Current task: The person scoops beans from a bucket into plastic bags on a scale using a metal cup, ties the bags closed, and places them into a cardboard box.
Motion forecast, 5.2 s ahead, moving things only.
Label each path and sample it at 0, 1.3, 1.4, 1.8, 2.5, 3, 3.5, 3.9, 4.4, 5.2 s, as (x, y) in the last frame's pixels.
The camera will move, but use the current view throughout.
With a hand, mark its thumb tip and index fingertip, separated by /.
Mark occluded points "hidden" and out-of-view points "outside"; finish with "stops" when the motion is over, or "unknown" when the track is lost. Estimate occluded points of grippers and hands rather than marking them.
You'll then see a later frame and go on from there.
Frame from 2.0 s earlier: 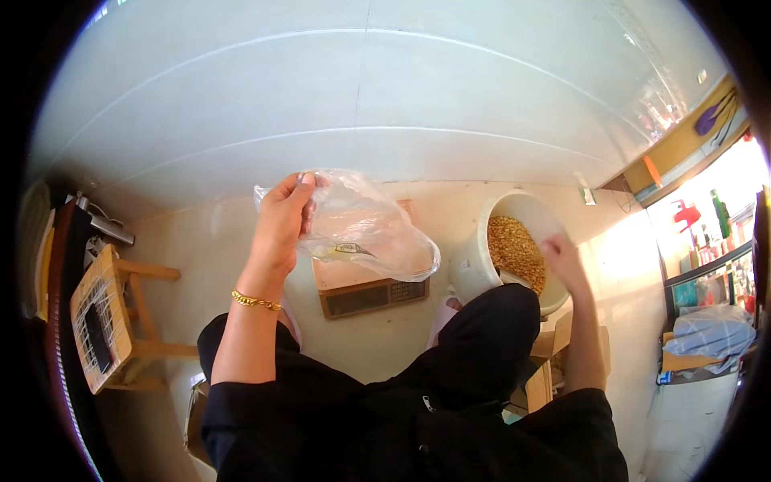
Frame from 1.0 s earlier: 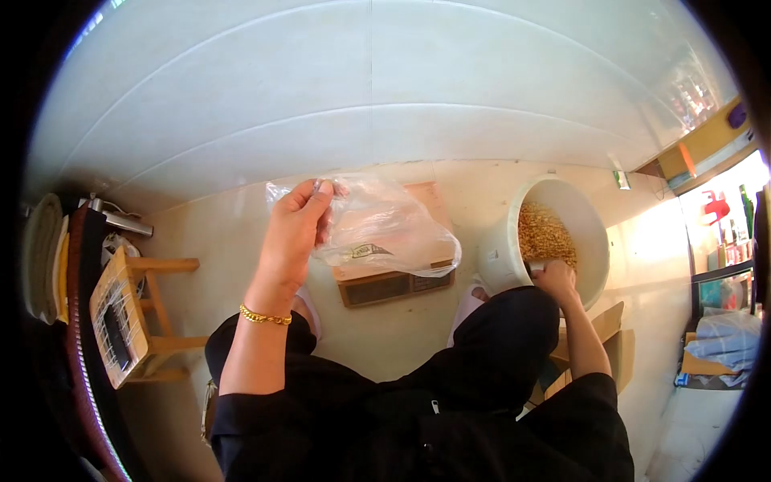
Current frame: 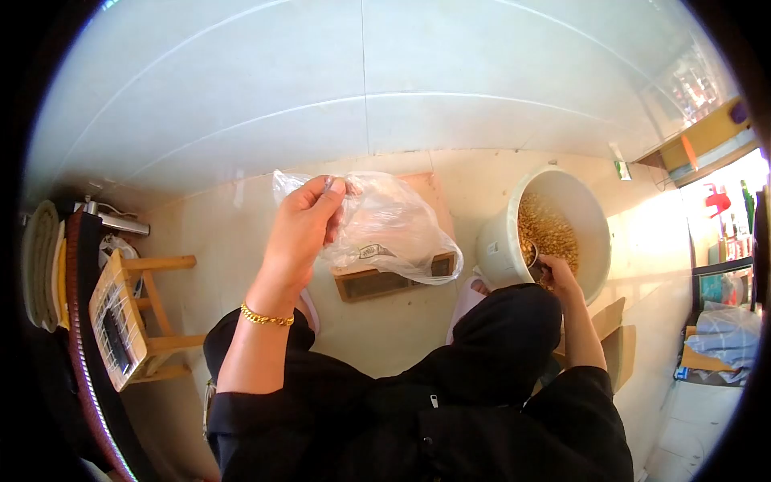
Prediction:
clear plastic bag: (388, 227) (354, 243) (378, 225) (374, 225) (368, 233) (392, 224) (391, 223) (392, 217) (394, 222) (362, 231)
metal cup with black handle: (534, 259) (409, 255) (400, 240) (397, 220) (401, 196) (544, 174) (570, 238) (536, 237) (557, 260) (417, 223)
left hand: (340, 179)/(355, 197) (389, 223)/(400, 235) (372, 215)/(376, 223) (351, 219)/(354, 228) (348, 207)/(356, 207) (348, 198)/(359, 197) (350, 207)/(359, 207) (359, 204)/(369, 206) (354, 210)/(362, 210) (343, 206)/(348, 210)
right hand: (540, 254)/(539, 268) (396, 216)/(400, 222) (401, 215)/(402, 220) (395, 230)/(402, 227) (403, 224)/(404, 222) (593, 186)/(581, 206) (565, 243)/(574, 245) (524, 248)/(532, 249) (577, 258)/(578, 264) (448, 207)/(451, 215)

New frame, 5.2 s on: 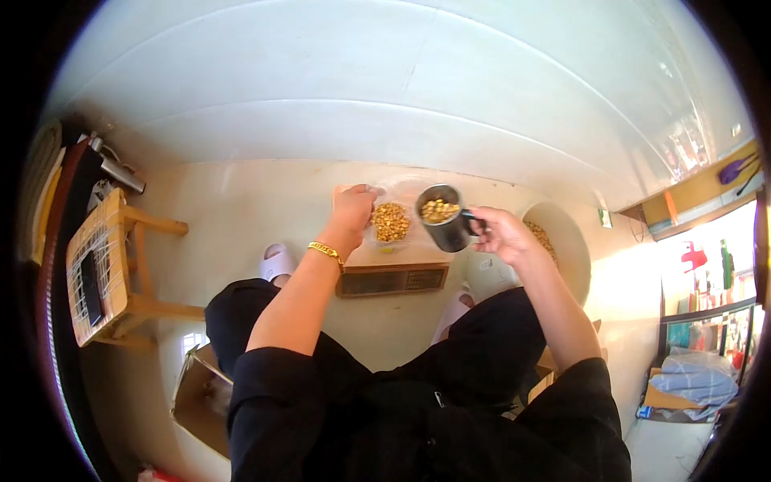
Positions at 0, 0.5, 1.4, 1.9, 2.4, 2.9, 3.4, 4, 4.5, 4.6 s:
metal cup with black handle: (443, 218) (414, 198) (457, 178) (504, 179) (560, 259) (520, 265) (554, 260) (504, 171) (502, 182) (501, 187)
left hand: (378, 192)/(381, 196) (386, 187)/(388, 193) (370, 182)/(380, 182) (372, 190)/(372, 190) (342, 175)/(328, 185) (361, 165)/(357, 163) (375, 194)/(366, 177) (380, 220)/(372, 215) (409, 231)/(400, 219) (408, 224)/(395, 206)
right hand: (473, 208)/(474, 216) (402, 217)/(405, 218) (477, 177)/(476, 191) (544, 177)/(536, 200) (578, 248)/(575, 266) (510, 265)/(519, 270) (576, 265)/(572, 274) (545, 185)/(538, 194) (533, 194)/(526, 203) (528, 198)/(520, 206)

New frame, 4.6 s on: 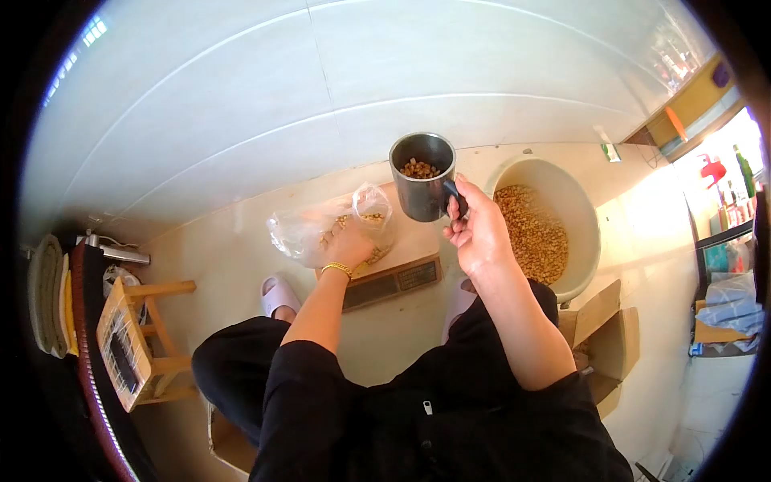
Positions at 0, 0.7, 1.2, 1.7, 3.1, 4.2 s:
clear plastic bag: (331, 229) (357, 254) (310, 260) (290, 271) (350, 236) (262, 276)
metal cup with black handle: (423, 176) (376, 192) (363, 215) (370, 216) (394, 208) (350, 209)
left hand: (364, 234)/(348, 219) (305, 271)/(299, 252) (306, 267)/(296, 255) (305, 276)/(294, 266) (304, 214)/(307, 208) (285, 237)/(274, 209)
right hand: (462, 178)/(456, 189) (415, 185)/(416, 207) (372, 221)/(381, 221) (365, 234)/(380, 230) (409, 201)/(418, 214) (348, 232)/(361, 228)

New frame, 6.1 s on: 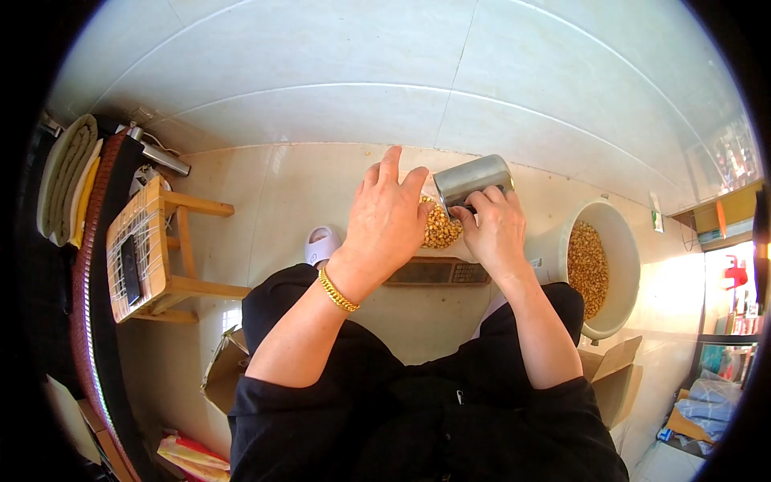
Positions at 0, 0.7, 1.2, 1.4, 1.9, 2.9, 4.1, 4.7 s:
metal cup with black handle: hidden (469, 182) (468, 180) (468, 181) (463, 183) (488, 190) hidden hidden
left hand: (424, 204)/(423, 169) (425, 206)/(427, 173) (428, 210)/(430, 177) (429, 212)/(431, 179) (428, 219)/(434, 188) (425, 219)/(428, 190) (422, 228)/(424, 199) (424, 239)/(431, 216)

